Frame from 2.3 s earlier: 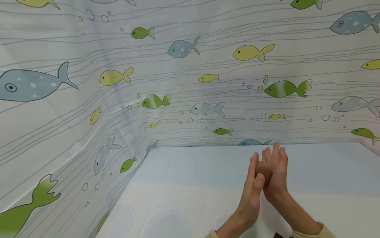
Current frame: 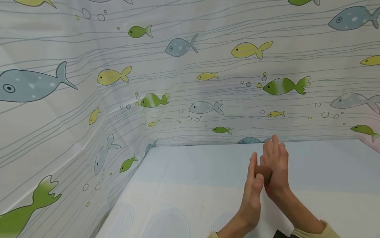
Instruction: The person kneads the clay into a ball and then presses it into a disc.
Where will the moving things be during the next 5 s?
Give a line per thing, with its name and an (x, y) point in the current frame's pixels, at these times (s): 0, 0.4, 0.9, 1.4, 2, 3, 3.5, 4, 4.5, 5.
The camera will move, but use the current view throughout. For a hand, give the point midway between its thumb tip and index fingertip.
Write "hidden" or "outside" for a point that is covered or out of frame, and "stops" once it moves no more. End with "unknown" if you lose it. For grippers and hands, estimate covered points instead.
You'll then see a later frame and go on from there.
lump of brown clay: (263, 174) (249, 173) (236, 174) (244, 174) (257, 174) (230, 174) (241, 175) (259, 173) (245, 175) (231, 175)
left hand: (255, 163) (236, 153) (220, 146) (230, 153) (246, 158) (211, 143) (227, 151) (251, 160) (233, 151) (214, 143)
right hand: (276, 139) (253, 148) (243, 155) (255, 148) (269, 141) (236, 160) (245, 154) (272, 139) (248, 148) (235, 158)

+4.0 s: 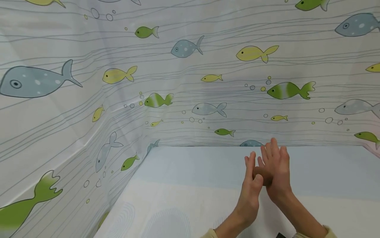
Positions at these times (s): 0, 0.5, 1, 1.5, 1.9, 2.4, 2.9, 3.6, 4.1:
lump of brown clay: (262, 176) (248, 178) (233, 177) (244, 178) (252, 176) (243, 177) (238, 177) (248, 177) (252, 176)
left hand: (254, 162) (236, 153) (217, 144) (232, 153) (239, 154) (229, 148) (225, 148) (237, 153) (241, 154)
right hand: (276, 142) (251, 151) (238, 160) (249, 153) (257, 149) (245, 156) (243, 157) (255, 150) (258, 149)

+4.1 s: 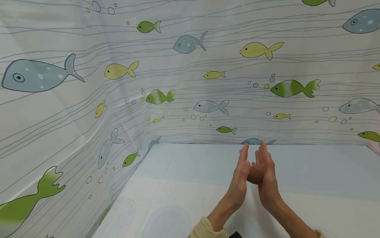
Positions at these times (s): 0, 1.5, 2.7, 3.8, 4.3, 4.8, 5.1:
lump of brown clay: (255, 175) (236, 176) (256, 179) (234, 176) (257, 179) (260, 174) (259, 178)
left hand: (244, 152) (221, 142) (248, 153) (217, 141) (247, 153) unknown
right hand: (262, 147) (243, 161) (260, 149) (242, 161) (259, 151) (268, 144) (260, 148)

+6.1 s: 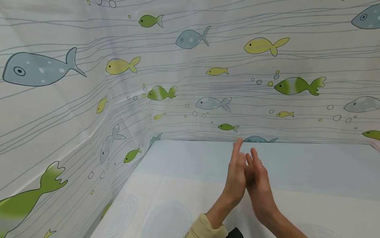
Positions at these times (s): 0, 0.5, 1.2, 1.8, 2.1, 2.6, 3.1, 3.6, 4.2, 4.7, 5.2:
lump of brown clay: (249, 175) (263, 177) (268, 183) (258, 182) (251, 181) (266, 179) (276, 177) (255, 179) (254, 177) (270, 182) (265, 181)
left hand: (240, 146) (255, 154) (263, 168) (248, 152) (240, 149) (260, 155) (269, 158) (244, 149) (244, 149) (262, 159) (254, 155)
right hand: (253, 153) (266, 147) (275, 149) (258, 158) (253, 159) (267, 149) unknown

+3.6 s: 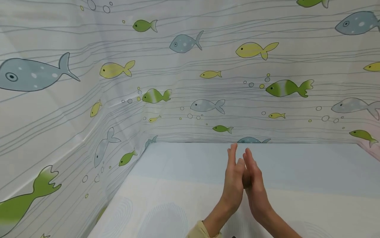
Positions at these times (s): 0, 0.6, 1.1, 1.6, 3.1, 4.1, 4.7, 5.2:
lump of brown clay: (246, 178) (245, 177) (260, 181) (256, 180) (255, 179) (231, 180) (250, 181) (258, 180)
left hand: (236, 150) (235, 150) (252, 159) (244, 155) (238, 158) (210, 143) (236, 157) (249, 164)
right hand: (248, 154) (256, 149) (266, 145) (261, 148) (278, 147) (242, 164) (264, 154) (278, 147)

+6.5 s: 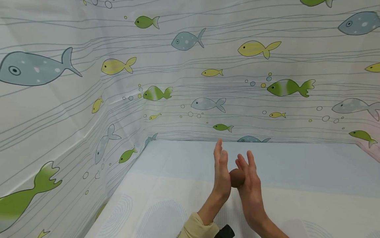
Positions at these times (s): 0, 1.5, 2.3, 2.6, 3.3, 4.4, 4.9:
lump of brown clay: (237, 178) (252, 179) (238, 177) (234, 176) (252, 181) (246, 179) (236, 177)
left hand: (219, 146) (243, 156) (225, 146) unknown
right hand: (245, 161) (258, 151) (244, 157) (240, 159) (260, 150) (251, 155) (242, 159)

